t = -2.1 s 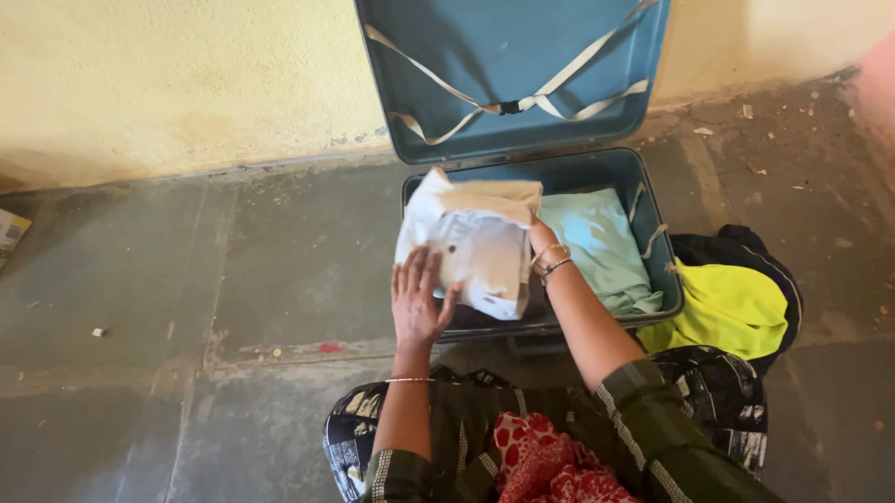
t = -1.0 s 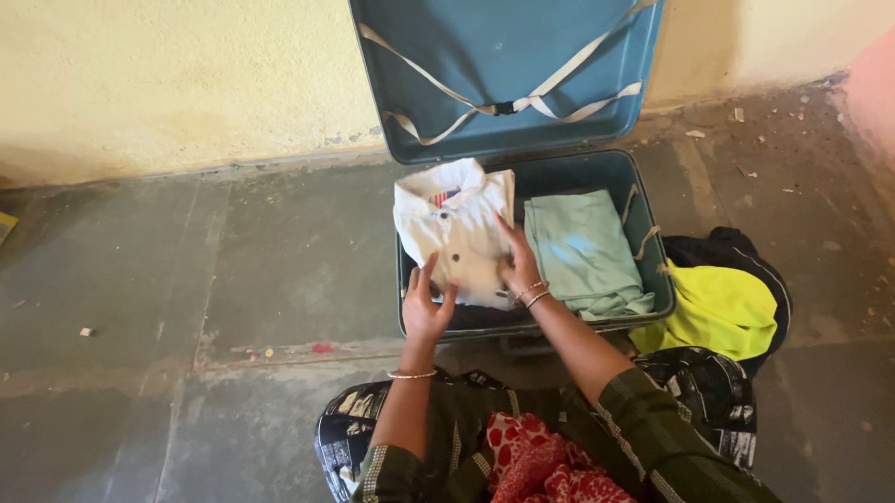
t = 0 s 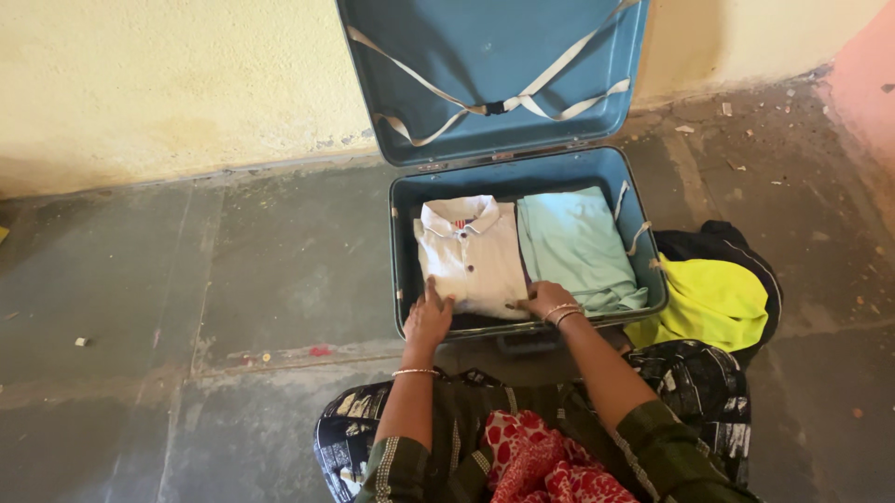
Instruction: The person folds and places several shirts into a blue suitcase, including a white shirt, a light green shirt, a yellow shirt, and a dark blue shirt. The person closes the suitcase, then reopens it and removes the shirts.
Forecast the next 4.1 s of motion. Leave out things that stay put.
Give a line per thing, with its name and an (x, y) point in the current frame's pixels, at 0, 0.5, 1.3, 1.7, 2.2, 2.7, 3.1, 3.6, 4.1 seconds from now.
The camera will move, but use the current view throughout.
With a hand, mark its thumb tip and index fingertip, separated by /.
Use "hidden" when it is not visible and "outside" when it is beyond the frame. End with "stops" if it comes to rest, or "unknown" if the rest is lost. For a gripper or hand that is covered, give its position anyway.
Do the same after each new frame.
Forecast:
left hand: (451, 298)/(428, 277) (444, 293)/(422, 279) (428, 298)/(424, 275) (430, 302)/(426, 282) (466, 305)/(459, 296) (472, 309)/(463, 291) (472, 310)/(467, 298) (470, 310)/(463, 294) (479, 305)/(466, 279)
right hand: (515, 306)/(532, 300) (494, 263)/(499, 234) (478, 264)/(477, 232) (460, 315)/(451, 282) (462, 307)/(452, 279) (470, 309)/(460, 273) (472, 307)/(464, 267) (475, 296)/(466, 261) (579, 293)/(560, 263)

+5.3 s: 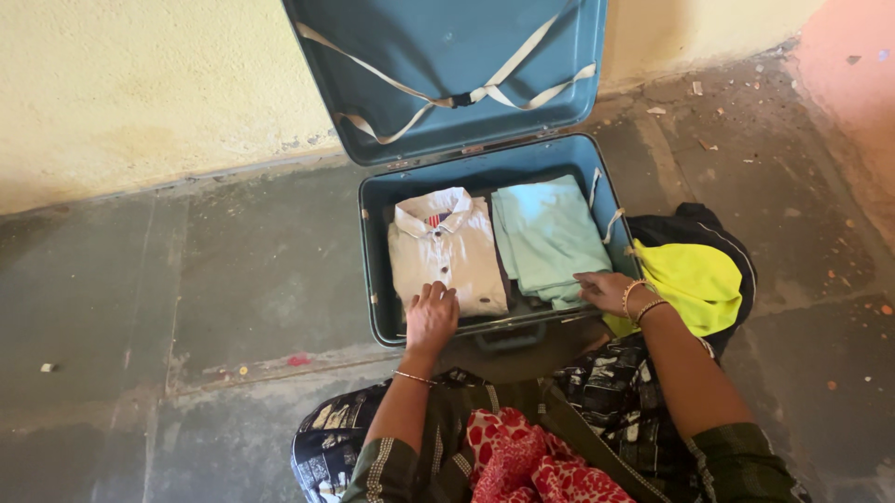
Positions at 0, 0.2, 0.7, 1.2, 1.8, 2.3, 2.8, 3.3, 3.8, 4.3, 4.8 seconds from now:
neon yellow shirt: (689, 286) (689, 286) (689, 286) (689, 286) (689, 286) (689, 286) (689, 286) (689, 286) (680, 288) (682, 272) (616, 208)
left hand: (455, 299)/(453, 295) (455, 300)/(452, 297) (458, 301)/(452, 304) (461, 301)/(449, 313) (461, 302)/(449, 313) (461, 302)/(449, 314) (461, 302)/(450, 313) (459, 305)/(447, 314) (459, 305)/(448, 315) (459, 306)/(448, 313) (547, 320)/(522, 274)
right hand: (581, 294)/(576, 274) (581, 295)/(575, 275) (581, 295)/(577, 276) (581, 295)/(577, 275) (582, 295)/(577, 275) (574, 315)/(572, 278) (580, 327)/(569, 282) (625, 260)/(628, 233) (689, 308)/(698, 288) (747, 229)/(740, 243) (671, 146)/(644, 131)

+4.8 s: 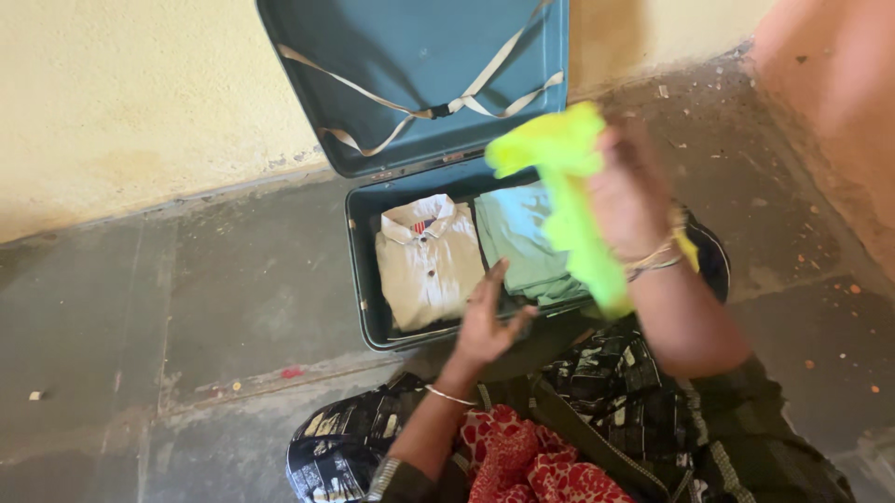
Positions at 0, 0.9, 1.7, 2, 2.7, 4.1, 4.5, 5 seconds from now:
neon yellow shirt: (573, 196) (433, 289) (458, 233) (475, 244) (473, 251) (450, 154) (462, 242) (467, 258)
left hand: (526, 312)/(498, 270) (367, 240)/(365, 219) (438, 362)/(446, 339) (453, 354)/(449, 346) (422, 255)/(406, 237) (257, 150)/(267, 150) (334, 281)/(327, 272) (368, 343)/(350, 300)
right hand: (617, 135)/(593, 123) (493, 312)/(475, 292) (573, 211)/(575, 178) (570, 242)/(571, 222) (526, 284)/(508, 269) (633, 79)/(641, 43) (605, 224)/(595, 209) (594, 252)/(591, 208)

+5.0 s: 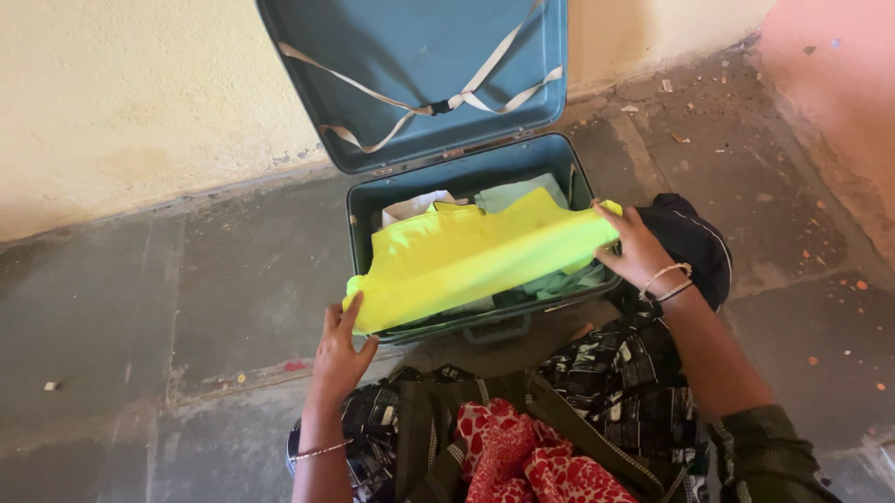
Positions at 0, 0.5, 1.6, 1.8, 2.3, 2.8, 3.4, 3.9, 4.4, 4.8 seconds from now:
neon yellow shirt: (473, 257) (485, 234) (471, 284) (475, 288) (515, 282) (532, 269) (478, 276) (470, 273) (459, 205) (473, 277)
left hand: (373, 339)/(356, 296) (330, 284)/(333, 256) (440, 223)/(457, 231) (430, 235)/(462, 239) (447, 280)/(443, 249) (458, 298)/(462, 282) (399, 258)/(393, 252) (370, 245)/(363, 241) (359, 183)/(357, 172) (413, 351)/(420, 337)
right hand: (601, 253)/(599, 208) (629, 186)/(615, 168) (465, 239)/(457, 212) (479, 254)/(464, 223) (537, 221)/(521, 199) (562, 205)/(551, 193) (554, 244)/(542, 228) (575, 227)/(566, 217) (539, 143)/(524, 114) (541, 327)/(532, 315)

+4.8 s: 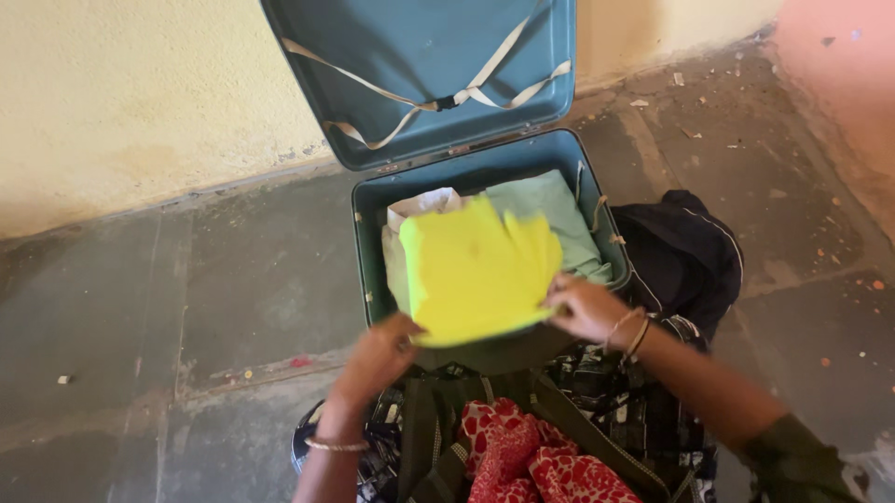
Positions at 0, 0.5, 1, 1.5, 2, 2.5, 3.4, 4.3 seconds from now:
left hand: (416, 346)/(424, 331) (514, 381)/(505, 353) (529, 309)/(524, 293) (520, 266)/(514, 258) (497, 243)/(487, 237) (542, 261)/(533, 255) (455, 250)/(458, 246) (482, 234)/(487, 226)
right hand: (545, 322)/(536, 310) (547, 328)/(545, 326) (552, 262)/(561, 257) (562, 244)/(566, 223) (577, 247)/(576, 230) (576, 253)/(585, 230) (558, 231)/(566, 225) (553, 258)/(579, 233)

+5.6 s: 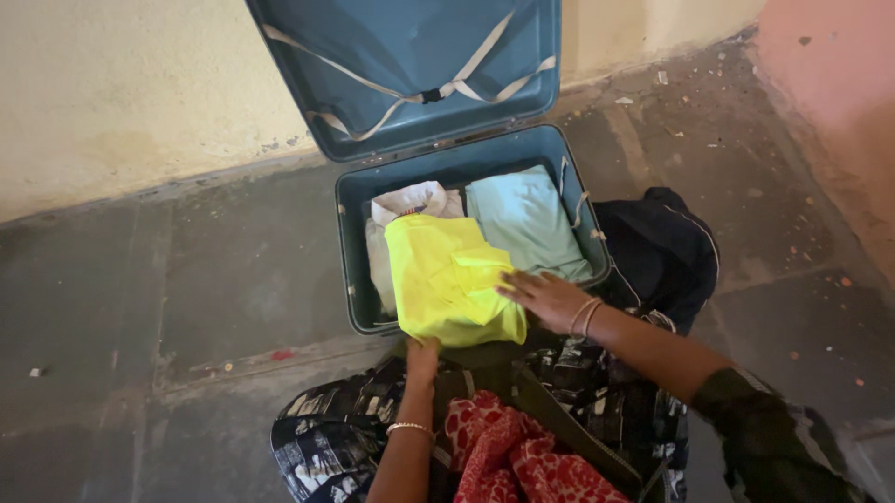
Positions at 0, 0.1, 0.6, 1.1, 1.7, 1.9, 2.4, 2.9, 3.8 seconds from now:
neon yellow shirt: (452, 281) (453, 285) (454, 267) (451, 251) (453, 241) (449, 254) (443, 254) (491, 233) (521, 219)
left hand: (434, 333)/(426, 324) (448, 334)/(446, 333) (419, 279)/(432, 274) (411, 269)/(399, 270) (410, 244)/(401, 244) (406, 266)/(392, 260) (417, 260)/(405, 270) (466, 185)/(470, 191) (365, 279)/(362, 270)
right hand: (542, 312)/(497, 285) (531, 300)/(487, 293) (514, 301)/(488, 285) (494, 253)/(498, 236) (496, 241)/(499, 217) (502, 248)/(515, 210) (486, 285)/(465, 250) (523, 255)/(520, 236) (548, 239)/(543, 203)

